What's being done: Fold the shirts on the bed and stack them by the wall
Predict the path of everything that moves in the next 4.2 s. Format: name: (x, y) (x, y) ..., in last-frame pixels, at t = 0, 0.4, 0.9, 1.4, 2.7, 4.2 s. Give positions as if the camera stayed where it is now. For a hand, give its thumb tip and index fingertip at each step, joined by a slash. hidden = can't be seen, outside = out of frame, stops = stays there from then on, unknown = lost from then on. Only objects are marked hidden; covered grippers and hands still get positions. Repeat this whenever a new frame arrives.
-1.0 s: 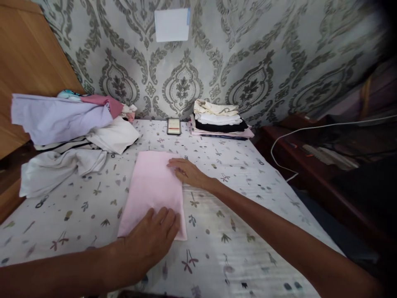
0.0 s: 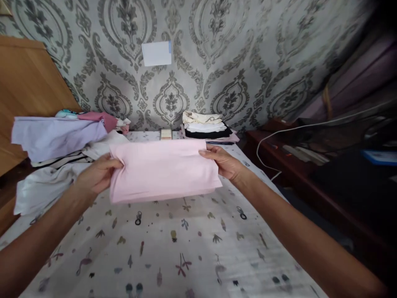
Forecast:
light pink shirt: (165, 170) (170, 191) (177, 193) (197, 168) (213, 154) (212, 165)
cream patterned garment: (202, 118) (202, 118) (202, 118) (202, 118) (202, 118) (213, 151)
right hand: (195, 158)/(192, 153) (195, 180)/(199, 181) (208, 181)/(205, 179) (230, 156)/(226, 159) unknown

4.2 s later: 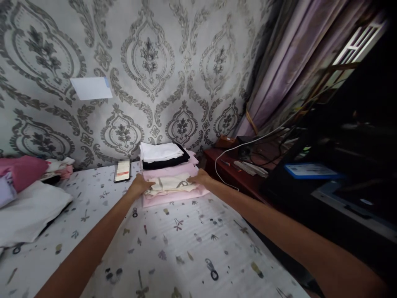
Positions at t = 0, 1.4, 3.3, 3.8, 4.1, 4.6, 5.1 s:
light pink shirt: (175, 197) (170, 151) (164, 155) stops
cream patterned garment: (171, 184) (171, 146) (162, 148) stops
dark pink smiley T-shirt: (22, 170) (22, 170) (114, 237) (131, 245) (125, 252) outside outside
left hand: (155, 182)/(146, 175) (142, 157)/(141, 155) (28, 223)/(41, 207) (83, 237)/(93, 220) outside outside outside
right hand: (187, 179)/(192, 174) (155, 149)/(155, 148) (147, 214)/(141, 212) (136, 229)/(139, 209) (136, 230)/(135, 216) outside/(98, 288) (123, 235)/(122, 240)

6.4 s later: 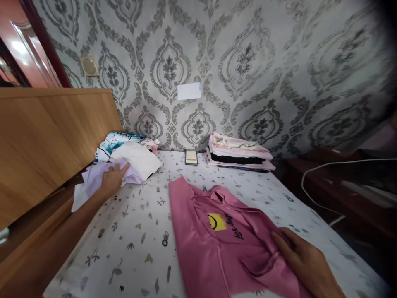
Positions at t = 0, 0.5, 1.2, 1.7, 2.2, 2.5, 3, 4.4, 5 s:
dark pink smiley T-shirt: (226, 236) (224, 231) (219, 237) (215, 220) (209, 226) (214, 226) (215, 216) (224, 232) hidden
lavender shirt: (109, 174) (118, 107) (131, 131) stops
left hand: (120, 177)/(127, 164) (125, 115)/(128, 104) (176, 196)/(189, 194) (158, 207)/(165, 214) (169, 189)/(169, 181) (165, 206)/(162, 206) (183, 170)/(186, 165) (152, 235)/(163, 237) unknown
right hand: (270, 231)/(271, 239) (270, 232)/(271, 234) (241, 218)/(247, 201) (272, 209)/(276, 220) (247, 211)/(239, 195) (251, 210)/(247, 208) (255, 189)/(253, 181) outside unknown

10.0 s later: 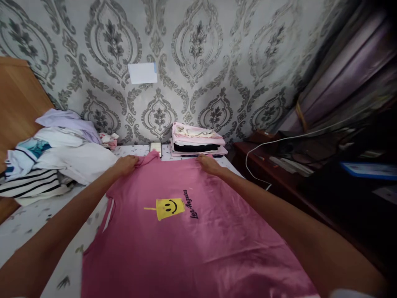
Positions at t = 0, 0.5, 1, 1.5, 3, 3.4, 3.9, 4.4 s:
dark pink smiley T-shirt: (180, 217) (181, 217) (183, 219) (183, 230) (180, 234) (175, 237) (177, 228) (176, 236)
left hand: (135, 165)/(138, 165) (136, 138)/(136, 141) (137, 146)/(137, 150) (134, 216)/(136, 215) (135, 184)/(136, 176) (133, 191)/(128, 177) (133, 191)/(129, 178) (129, 209)/(133, 199)

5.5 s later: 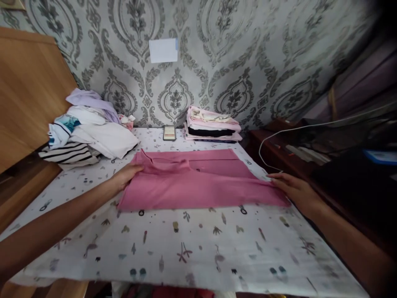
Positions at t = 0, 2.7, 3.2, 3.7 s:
dark pink smiley T-shirt: (195, 182) (180, 186) (182, 184) (186, 184)

